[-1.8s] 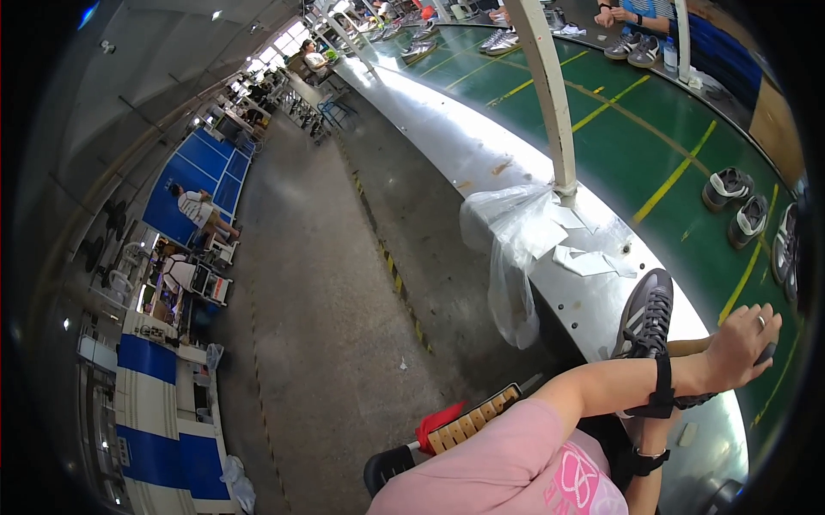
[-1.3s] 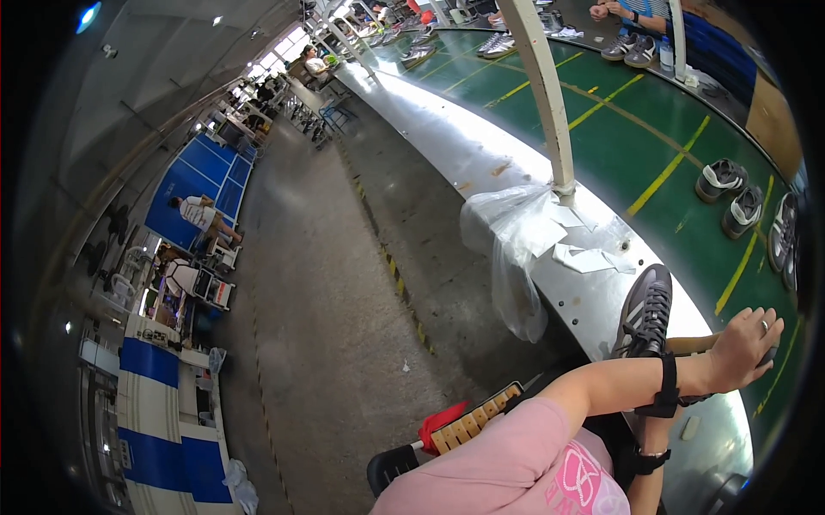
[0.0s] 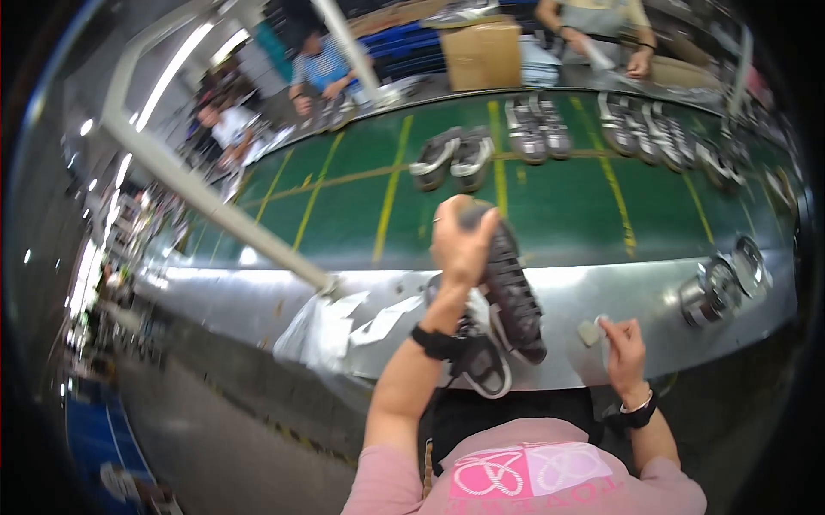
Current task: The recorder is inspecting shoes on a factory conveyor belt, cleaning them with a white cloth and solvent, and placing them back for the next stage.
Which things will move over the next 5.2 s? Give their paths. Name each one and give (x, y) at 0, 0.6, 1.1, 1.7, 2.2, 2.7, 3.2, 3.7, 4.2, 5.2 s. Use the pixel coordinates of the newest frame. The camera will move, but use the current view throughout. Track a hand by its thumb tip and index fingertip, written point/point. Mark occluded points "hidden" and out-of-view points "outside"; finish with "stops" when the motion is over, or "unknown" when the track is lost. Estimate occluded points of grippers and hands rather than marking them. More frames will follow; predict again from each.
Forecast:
grey sneaker with white stripes: (478, 350) (462, 339) (471, 341) (439, 311) (431, 309) (442, 307) (446, 298) (441, 298) (443, 299) (483, 297)
grey sneaker with white stripes: (508, 283) (532, 294) stops
small wadded white cloth: (601, 321) (745, 282) (739, 268) (623, 310) hidden hidden hidden hidden (479, 364) (770, 268)
left hand: (492, 213)/(468, 202) (440, 278)/(432, 281) (454, 273)/(438, 267) (416, 248)/(390, 240) (423, 255)/(384, 240) (445, 260)/(399, 244) (451, 247)/(410, 227) (441, 242)/(399, 229) (441, 244)/(401, 228) (646, 449)/(651, 435)
right hand: (616, 336)/(604, 321) (751, 284)/(750, 277) (749, 274)/(747, 271) (636, 324)/(625, 314) (486, 361)/(474, 355) (473, 368)/(463, 359) (484, 382)/(474, 373) (481, 383)/(474, 371) (493, 388)/(481, 372) (774, 276)/(775, 260)

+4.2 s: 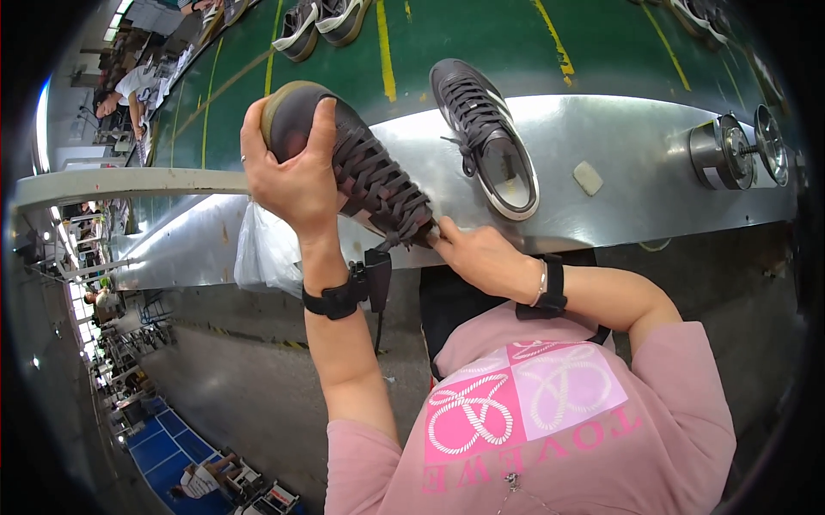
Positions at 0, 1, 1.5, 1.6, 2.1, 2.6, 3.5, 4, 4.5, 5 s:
grey sneaker with white stripes: (361, 167) (403, 155) (403, 155) (403, 155) (403, 155) (420, 162) (412, 154) (421, 146) (414, 163) (422, 160)
small wadded white cloth: (436, 230) (775, 154) hidden hidden hidden hidden hidden hidden hidden hidden
left hand: (328, 101)/(273, 101) (657, 458)/(670, 446) (648, 477)/(643, 476) (624, 499)/(611, 494) (489, 433)/(507, 430) (390, 158)/(385, 152) (429, 180)/(414, 153) (482, 216)/(466, 182) (414, 196)/(384, 167) (427, 190)/(394, 159)
right hand: (459, 257)/(440, 239) (780, 166)/(781, 150) (775, 144)/(772, 126) (745, 135)/(741, 114) (509, 161)/(480, 136) (509, 158)/(497, 151) (513, 184)/(512, 160) (516, 182)/(516, 162) (533, 179)/(525, 176) (518, 155)/(522, 118)

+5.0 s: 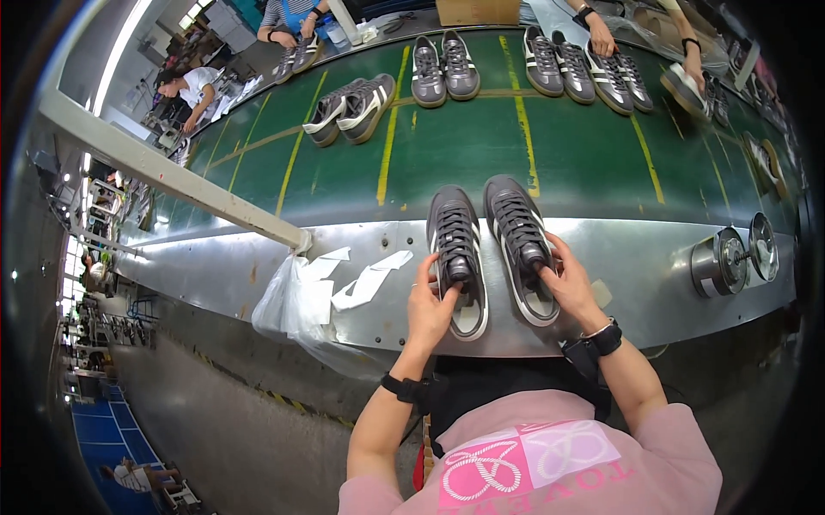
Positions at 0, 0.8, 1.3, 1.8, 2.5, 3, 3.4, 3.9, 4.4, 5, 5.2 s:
grey sneaker with white stripes: (458, 260) (479, 277) (480, 278) (470, 264) (465, 264) (462, 265) (460, 267) (458, 261) (451, 257) (446, 239) (446, 237)
grey sneaker with white stripes: (522, 247) (536, 265) (537, 263) (524, 248) (531, 253) (530, 253) (528, 252) (521, 251) (508, 249) (501, 251) (501, 254)
left hand: (458, 287)/(435, 255) (471, 308)/(464, 289) (468, 310)/(458, 289) (465, 294)/(444, 259) (428, 288)/(433, 270) (421, 290)/(428, 278) (429, 284)/(429, 271) (428, 271)/(457, 262) (422, 270)/(445, 261) (496, 289)/(471, 244) (480, 287)/(465, 244)
right hand: (540, 268)/(548, 237) (547, 287)/(539, 276) (554, 282)/(538, 275) (546, 283)/(545, 249) (572, 261)/(566, 242) (569, 258)/(567, 236) (553, 259)/(560, 229) (554, 245)/(523, 247) (540, 246)/(509, 246) (537, 288)/(529, 263) (537, 283)/(528, 268)

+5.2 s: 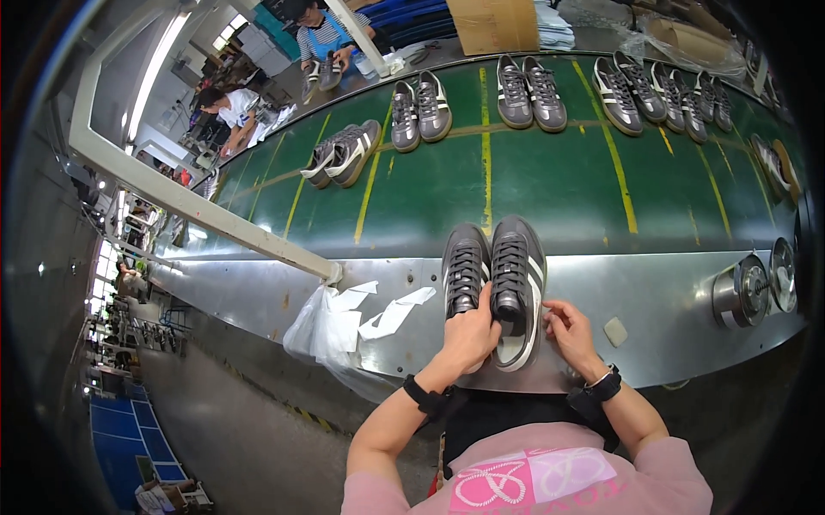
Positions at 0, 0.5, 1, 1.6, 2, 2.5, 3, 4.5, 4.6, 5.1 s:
grey sneaker with white stripes: (465, 274) (458, 196) (459, 156) stops
grey sneaker with white stripes: (517, 291) (507, 211) (536, 154) stops
grey sneaker with white stripes: (514, 93) (514, 93) (514, 93) (512, 98) (514, 82) (566, 30) (564, 284) (580, 341) (590, 350) (627, 252)
grey sneaker with white stripes: (544, 94) (544, 94) (544, 94) (539, 97) (545, 88) (608, 17) (562, 197) (560, 295) stops
left hand: (494, 324)/(481, 283) (479, 226)/(467, 196) (463, 252)/(463, 240) (466, 285)/(473, 276) (474, 278)/(480, 270) (485, 264)/(487, 259) (472, 255)/(477, 257) (613, 295)/(599, 264) (624, 306)/(612, 271) (642, 206)/(619, 173)
right hand: (552, 319)/(543, 305) (553, 320)/(542, 315) (591, 143)/(584, 132) (497, 84)/(514, 68) (512, 76)/(533, 66) (577, 47)/(595, 41) (616, 271)/(610, 265) (789, 275)/(791, 269) stops

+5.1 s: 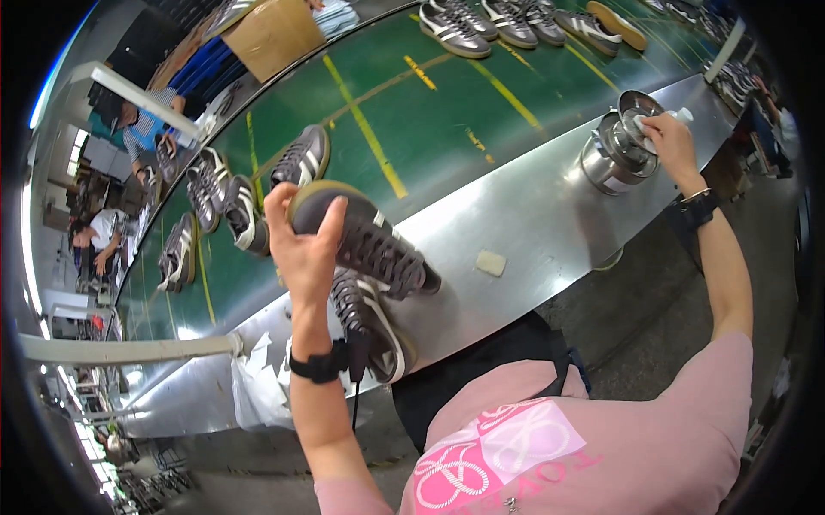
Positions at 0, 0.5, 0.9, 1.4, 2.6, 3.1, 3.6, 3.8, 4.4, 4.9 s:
grey sneaker with white stripes: (365, 241) (390, 231) (419, 225) (417, 230) (429, 258) stops
small wadded white cloth: (641, 125) (465, 262) hidden hidden (450, 236) (442, 246) stops
left hand: (338, 202)/(299, 188) (369, 179)/(326, 164) (402, 183)/(356, 159) (399, 181)/(352, 161) (439, 273)/(439, 240) (439, 243)/(430, 233) (439, 236)/(435, 233) (429, 230)/(424, 230) (428, 227)/(426, 227) (434, 225)/(444, 229)
right hand: (648, 123)/(648, 116) (490, 265)/(478, 258) (452, 280)/(445, 269) (443, 285)/(427, 267) (470, 219)/(451, 214) (452, 242)/(435, 237) (453, 241)/(438, 242) (452, 242)/(440, 242) (460, 253)/(445, 241) (461, 248)/(453, 236)

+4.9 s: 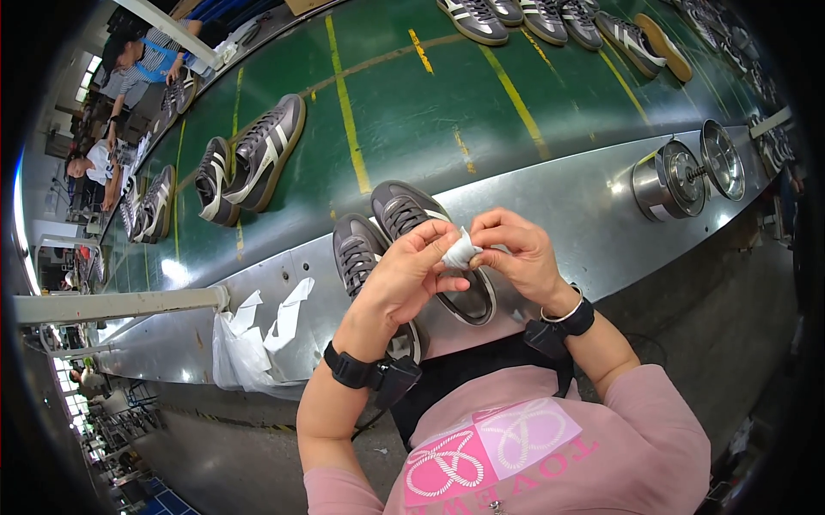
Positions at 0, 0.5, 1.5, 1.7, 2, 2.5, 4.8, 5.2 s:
loose white cloth piece: (247, 346) (247, 346) (247, 346) (247, 346) (247, 346) (248, 337) (315, 351) (302, 384)
left hand: (449, 228)/(459, 233) (454, 241)/(449, 233) (412, 336)/(410, 326) (378, 354)/(375, 345) (332, 367)/(331, 362) (268, 342)/(261, 338) (292, 366)/(291, 349) (287, 375)/(289, 368)
right hand: (475, 261)/(469, 246) (472, 257)/(464, 221) (644, 303)/(644, 293) (615, 299)/(610, 297) (551, 301)/(541, 305) (522, 306)/(510, 311) (374, 316)/(361, 307) (360, 375)/(344, 355)

